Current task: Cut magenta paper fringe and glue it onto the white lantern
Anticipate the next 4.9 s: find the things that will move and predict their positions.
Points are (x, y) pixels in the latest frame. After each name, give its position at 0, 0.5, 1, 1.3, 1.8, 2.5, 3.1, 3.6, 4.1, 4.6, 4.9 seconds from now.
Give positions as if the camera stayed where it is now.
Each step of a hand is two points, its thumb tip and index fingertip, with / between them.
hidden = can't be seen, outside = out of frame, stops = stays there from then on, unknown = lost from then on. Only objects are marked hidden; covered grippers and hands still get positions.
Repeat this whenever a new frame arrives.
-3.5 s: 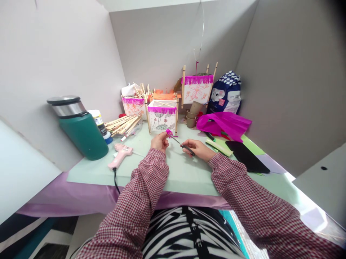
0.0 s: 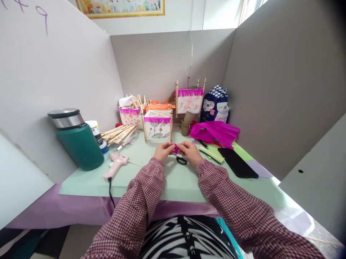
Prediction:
left hand: (177, 146)/(175, 146) (175, 144)/(174, 145) (174, 144)/(172, 145) (168, 143)/(166, 144) (170, 144)/(170, 142) (178, 147)/(176, 149) (174, 144)/(173, 146) (175, 145)/(174, 146) (175, 144)/(173, 146) (175, 144)/(174, 146) (177, 146)/(175, 149)
right hand: (177, 144)/(180, 149) (177, 143)/(178, 148) (178, 145)/(179, 147) (184, 144)/(184, 144) (186, 144)/(186, 144) (183, 142)/(183, 142) (177, 146)/(178, 147) (177, 145)/(178, 149) (177, 145)/(178, 150) (178, 145)/(179, 149) (182, 140)/(177, 145)

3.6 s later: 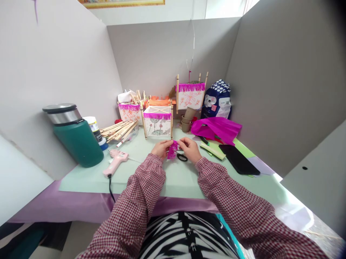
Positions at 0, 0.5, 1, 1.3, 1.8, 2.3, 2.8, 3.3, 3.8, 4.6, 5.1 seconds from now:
left hand: (175, 141)/(174, 142) (175, 141)/(174, 143) (175, 141)/(174, 142) (177, 143)/(175, 145) (178, 142)/(177, 148) (180, 147)/(176, 147) (180, 145)/(176, 147) (178, 144)/(175, 145) (179, 146)/(176, 149) (173, 141)/(173, 143) (173, 141)/(171, 142)
right hand: (177, 141)/(179, 145) (177, 142)/(178, 146) (179, 141)/(179, 145) (182, 136)/(177, 141) (178, 141)/(180, 144) (179, 143)/(179, 141) (178, 143)/(179, 142) (178, 143)/(178, 143) (177, 144)/(178, 143) (180, 146)/(176, 144) (181, 148)/(175, 146)

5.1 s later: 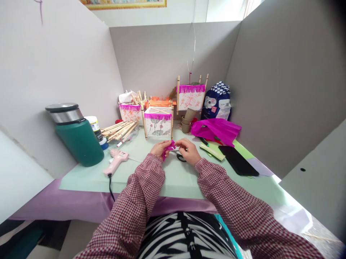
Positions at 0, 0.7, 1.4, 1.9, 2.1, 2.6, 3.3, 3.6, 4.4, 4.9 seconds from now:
black-handled scissors: (180, 155) (178, 151) (182, 150) (185, 148) stops
magenta paper fringe strip: (170, 147) (164, 142) (176, 148) (173, 155) (173, 156) (165, 154) (169, 157) stops
left hand: (173, 141)/(171, 143) (165, 136)/(164, 138) (176, 143)/(174, 145) (166, 152)/(166, 149) (163, 152)/(165, 149) (151, 153)/(156, 150) (153, 152)/(158, 149) (162, 163)/(164, 155) (154, 157)/(160, 150) (148, 152)/(154, 146)
right hand: (181, 149)/(175, 147) (178, 152)/(177, 150) (178, 144)/(177, 144) (181, 151)/(180, 151) (184, 151)/(185, 148) (163, 170)/(164, 150) (156, 174)/(155, 154) (176, 173)/(175, 155) (163, 173)/(163, 154) (153, 173)/(155, 155)

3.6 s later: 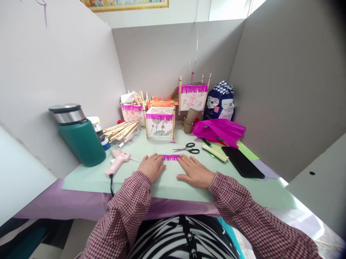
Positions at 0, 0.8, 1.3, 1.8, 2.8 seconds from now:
left hand: (164, 164)/(166, 156) (156, 158)/(162, 150) (150, 153)/(156, 147) (163, 162)/(166, 156) (171, 169)/(169, 159)
right hand: (178, 175)/(177, 156) (164, 174)/(165, 155) (154, 174)/(156, 156) (175, 176)/(178, 157) (168, 174)/(173, 157)

